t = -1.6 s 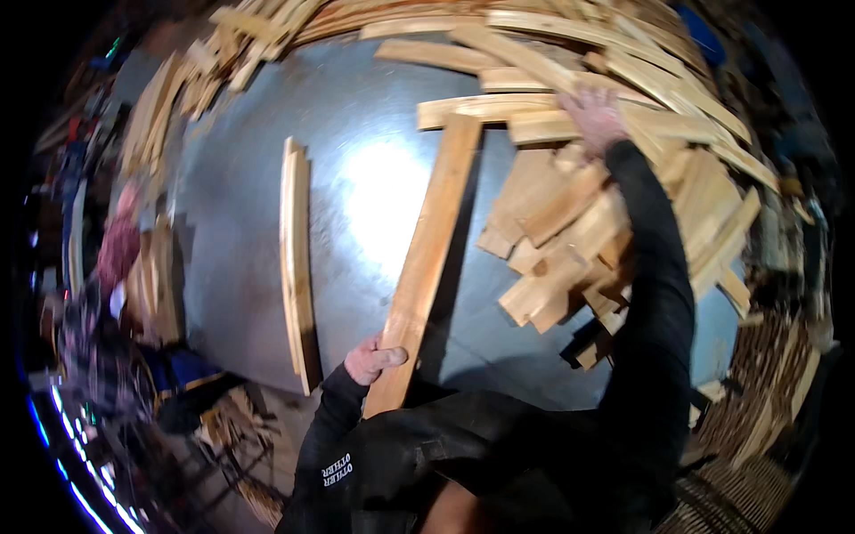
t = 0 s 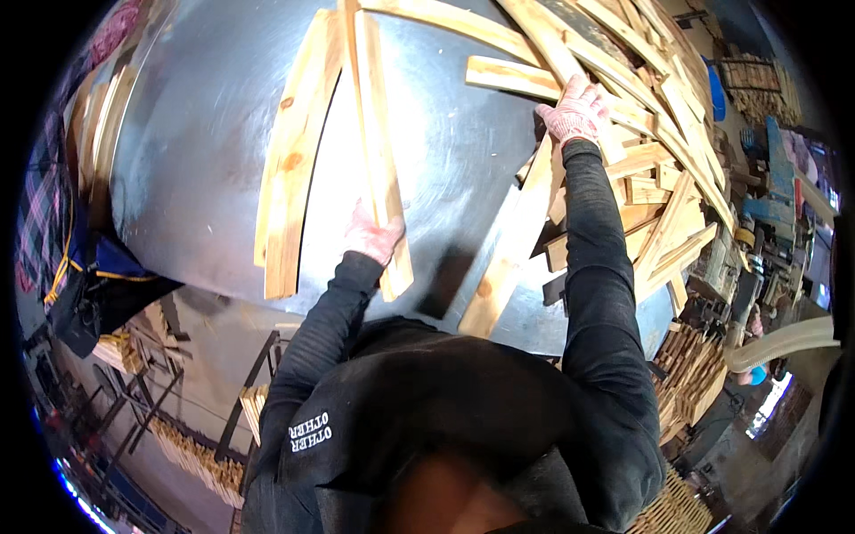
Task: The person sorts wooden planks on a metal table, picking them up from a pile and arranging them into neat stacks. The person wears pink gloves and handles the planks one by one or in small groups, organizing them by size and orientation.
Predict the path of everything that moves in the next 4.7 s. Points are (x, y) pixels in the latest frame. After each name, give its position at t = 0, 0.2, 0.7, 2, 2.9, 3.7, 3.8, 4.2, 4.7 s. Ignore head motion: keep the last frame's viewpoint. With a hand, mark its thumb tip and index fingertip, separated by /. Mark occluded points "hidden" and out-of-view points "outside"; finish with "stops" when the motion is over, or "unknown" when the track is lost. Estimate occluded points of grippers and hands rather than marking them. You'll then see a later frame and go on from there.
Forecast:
knotty wooden plank: (278, 147) (278, 147) (278, 147) (278, 147) (278, 147) (222, 136) (226, 122) stops
long wooden plank: (299, 160) (299, 160) (299, 160) (299, 160) (299, 160) (229, 146) (232, 133) stops
reddish wooden plank: (358, 133) (342, 134) (344, 127) (298, 133) (288, 129) (238, 150) (241, 138) stops
pale wooden plank: (383, 154) (370, 157) (358, 133) (315, 139) (300, 127) (245, 160) (248, 147) stops
long wooden plank: (550, 47) (551, 46) (377, 170) (341, 141) (315, 127) (259, 163) (261, 154) stops
yellowish wooden plank: (521, 77) (521, 77) (521, 77) (521, 77) (521, 77) (521, 77) (561, 137) hidden (397, 145)
tan wooden plank: (452, 23) (452, 23) (452, 23) (452, 23) (399, 94) (268, 174) (294, 168) stops
long pale wooden plank: hidden hidden hidden hidden hidden hidden hidden (598, 65) (519, 32)
left hand: (397, 221)/(381, 199) (380, 225)/(369, 199) (390, 207)/(355, 189) (362, 195)/(290, 182) (296, 201)/(251, 175) (216, 221)/(181, 214) (228, 201)/(191, 186) (478, 140)/(471, 114) (408, 164)/(394, 171)
right hand: (546, 104)/(581, 77) (564, 90)/(598, 74) (416, 218)/(450, 187) (377, 224)/(375, 193) (401, 61)/(408, 72) (428, 175)/(431, 100) (524, 170)/(520, 106) (417, 85)/outside (568, 63)/(571, 36)

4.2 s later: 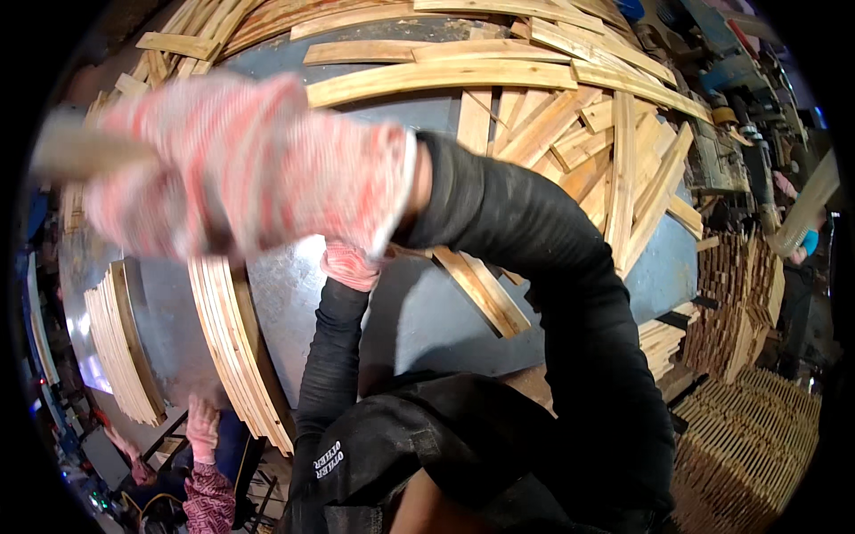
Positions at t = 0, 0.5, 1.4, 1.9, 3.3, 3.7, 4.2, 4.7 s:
stained wooden plank: (468, 278) (468, 278) (419, 199) (334, 262) (258, 282) (256, 288) (199, 298) (199, 298)
yellowish wooden plank: (100, 150) (325, 258) (329, 248) (317, 213) (237, 307) (223, 310) (171, 253) (171, 253)
long pale wooden plank: (441, 76) (383, 81) (312, 275) (321, 243) (240, 307) (227, 312) (176, 249) (176, 249)
short wooden plank: hidden hidden hidden (348, 104) (300, 284) (257, 267) (209, 297) (209, 297)
pair of wooden planks: hidden hidden hidden hidden (338, 105) (338, 105) (445, 73) (376, 145)
left hand: (368, 231)/(359, 205) (347, 264)/(346, 269) (342, 284)/(339, 281) (327, 267)/(344, 250) (293, 293)/(263, 300) (297, 309)/(256, 311) (291, 357)/(261, 341) (367, 207)/(392, 193)
right hand: (234, 284)/(170, 203) (447, 77)/(433, 49) (420, 197)/(421, 146) (347, 232)/(333, 189) (273, 266)/(286, 234) (343, 281)/(324, 259) (495, 116)/(470, 68) (365, 115)/(368, 117)

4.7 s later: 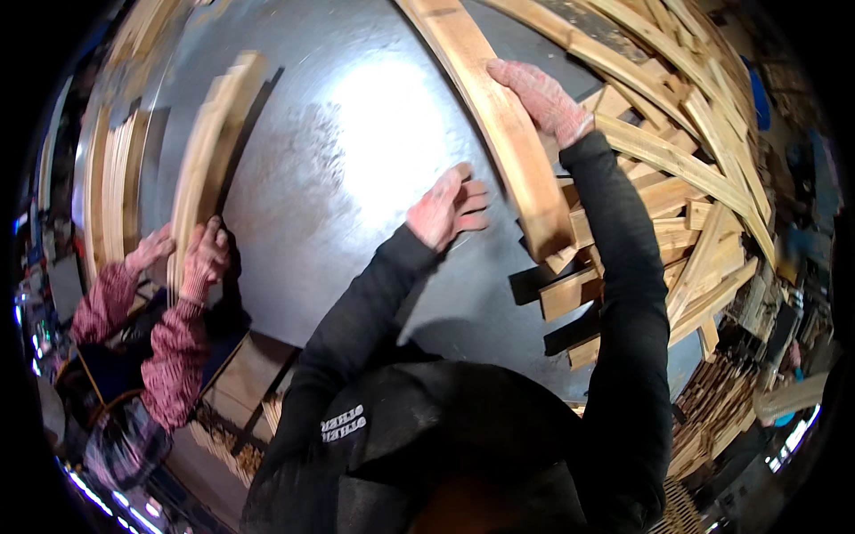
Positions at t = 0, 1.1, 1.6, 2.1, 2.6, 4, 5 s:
pair of wooden planks: (494, 120) (326, 189) (251, 248) (263, 246) (164, 249) (267, 188) (225, 254)
short reddish wooden plank: hidden (402, 91) (364, 181) (332, 151) (132, 208) stops
wide wooden plank: hidden hidden (428, 160) (298, 221) (173, 265) (281, 185) (232, 254)
yellowish wooden plank: (675, 163) (675, 163) (675, 163) (675, 163) (372, 118) (276, 185) (238, 254)
pair of wooden planks: hidden hidden hidden hidden hidden (438, 19) (357, 226)
left hand: (445, 174)/(474, 167) (363, 242)/(360, 208) (298, 246)/(302, 245) (313, 286)/(316, 254) (217, 317)/(213, 286) (288, 267)/(272, 250) (319, 329)/(331, 284)
right hand: (491, 76)/(488, 77) (507, 128)/(504, 103) (421, 165)/(413, 172) (357, 235)/(381, 184) (248, 199)/(238, 159) (480, 74)/(491, 30) (383, 53)/(362, 58)

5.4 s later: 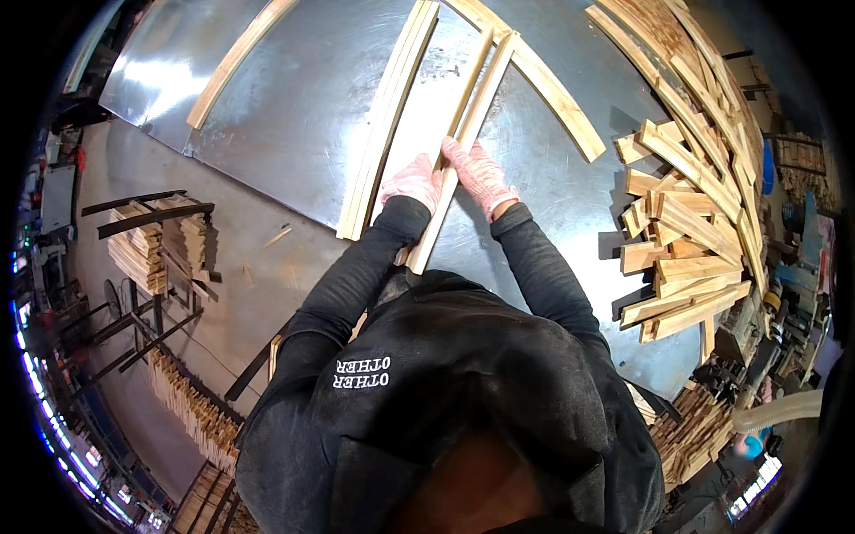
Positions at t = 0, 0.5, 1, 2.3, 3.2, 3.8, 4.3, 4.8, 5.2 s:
pair of wooden planks: (378, 117) (394, 76) (392, 75) (353, 115) stops
wide wooden plank: (386, 120) (400, 81) (399, 81) (363, 119) stops
yellowish wooden plank: (394, 123) (405, 86) (401, 85) (373, 123) stops
pair of wooden planks: (464, 140) (402, 102) (399, 91) (382, 128) stops
tan wooden plank: (534, 73) (538, 72) (430, 104) (397, 127) stops
reddish wooden plank: hidden hidden hidden (628, 107) (527, 173) (505, 149) (430, 127) (409, 132) (409, 132)
yellowish wooden plank: hidden hidden (646, 148) (646, 148) (597, 163) (529, 175) (445, 137) (422, 131) (422, 131)
pale wooden plank: hidden hidden hidden hidden hidden (675, 180) (675, 185) (625, 167) (547, 121)
wide wooden plank: hidden hidden hidden hidden hidden (644, 170) (644, 170) (644, 170) (659, 136)
left hand: (441, 174)/(422, 164) (387, 190)/(353, 142) (389, 184)/(347, 133) (625, 209)/(615, 169) (535, 179)/(529, 178) (537, 204)/(529, 194) (448, 184)/(405, 151) (521, 218)/(511, 172) (523, 208)/(520, 193)
right hand: (448, 142)/(461, 147) (471, 95)/(511, 70) (409, 155)/(417, 138) (657, 95)/(638, 72) (615, 148)/(579, 148) (564, 206)/(580, 192) (664, 188)/(662, 153) (599, 172)/(602, 159) (647, 153)/(652, 124)

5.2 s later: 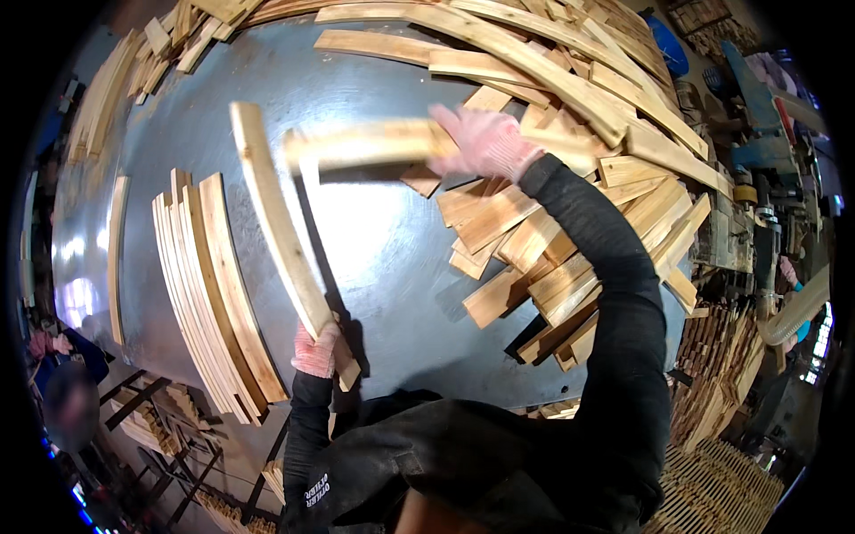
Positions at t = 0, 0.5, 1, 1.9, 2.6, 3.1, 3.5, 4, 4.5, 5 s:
yellowish wooden plank: (235, 291) (235, 291) (235, 291) (246, 271) hidden hidden hidden hidden hidden hidden
pale wooden plank: (285, 240) (292, 189) (307, 244) (300, 300) (190, 282) (190, 282) hidden hidden hidden hidden
wide wooden plank: (427, 144) (343, 213) (332, 251) (313, 282) (209, 301) (209, 301) hidden hidden hidden hidden
long wooden plank: (514, 56) (494, 76) (357, 234) (313, 271) (220, 306) (220, 306) hidden hidden hidden hidden
tan wooden plank: hidden hidden hidden (512, 246) (512, 246) (431, 283) (333, 275) (306, 234) (290, 237) (205, 274)
pale wooden plank: hidden hidden hidden hidden hidden (533, 162) (434, 166) (318, 239) (287, 234) (220, 259)
knotty wooden plank: hidden hidden hidden hidden (350, 108) (350, 108) (350, 108) (341, 124) (333, 251) (249, 266)
bunch of wooden planks: hidden hidden hidden hidden hidden hidden hidden hidden (639, 195) (632, 175)
left hand: (333, 321)/(327, 305) (373, 278)/(378, 256) (359, 294)/(339, 275) (294, 341)/(253, 327) (195, 342)/(173, 330) (386, 277)/(430, 264) (370, 293)/(360, 275) (363, 262)/(370, 250) (338, 283)/(368, 269) (270, 331)/(261, 325)
right hand: (439, 169)/(442, 120) (478, 119)/(501, 81) (392, 260)/(390, 229) (319, 315)/(341, 266) (280, 295)/(293, 250) (424, 278)/(415, 242) (501, 169)/(483, 127) (354, 198)/(374, 146) (390, 335)/(400, 318) (618, 178)/(606, 143)

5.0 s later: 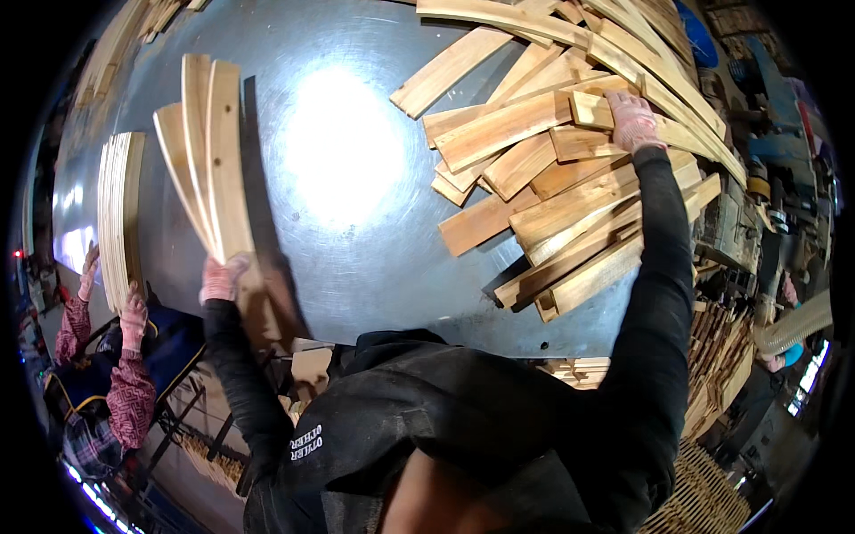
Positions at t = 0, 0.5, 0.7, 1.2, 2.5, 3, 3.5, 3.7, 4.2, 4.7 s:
tan wooden plank: (187, 194) (219, 239) (219, 239) (219, 239) (219, 239) hidden hidden hidden hidden hidden
pale wooden plank: (200, 174) (243, 213) (243, 213) (243, 213) (243, 213) hidden hidden hidden hidden hidden
knotty wooden plank: (231, 187) (241, 202) (241, 202) (241, 202) (241, 202) hidden hidden hidden hidden hidden
bunch of wooden planks: (635, 123) (592, 131) (629, 49) (392, 189) hidden hidden hidden hidden hidden hidden
knotty wooden plank: hidden hidden hidden hidden (246, 220) (215, 214) (170, 206) (162, 198) (135, 195) (135, 195)
pale wooden plank: hidden hidden hidden hidden (251, 152) (219, 178) (173, 202) (165, 194) (137, 191) (137, 191)
long wooden plank: hidden hidden hidden hidden (317, 260) (223, 185) (185, 212) (179, 204) (140, 190) (140, 190)
knotty wooden plank: hidden hidden hidden hidden (333, 47) (333, 47) (333, 47) (312, 38) (361, 6) (400, 26)
pale wooden plank: hidden hidden hidden hidden outside outside outside outside (371, 4) (416, 1)
grained wooden plank: hidden hidden hidden hidden (324, 24) (324, 24) (324, 24) (324, 24) (324, 24) (275, 109)
left hand: (246, 252)/(238, 247) (306, 215)/(257, 185) (477, 188)/(415, 103) (402, 193)/(409, 196) (288, 212)/(285, 206) (285, 194)/(294, 175) (257, 236)/(207, 224) (244, 246)/(196, 233) (252, 190)/(203, 158) (246, 160)/(277, 157)
right hand: (620, 126)/(610, 90) (567, 148)/(546, 76) outside (419, 149)/(405, 139) (348, 162)/(339, 159) (281, 161)/(307, 138) (257, 131)/(268, 103) (334, 62)/(341, 25) (369, 47)/(391, 16) (499, 69)/(487, 8)

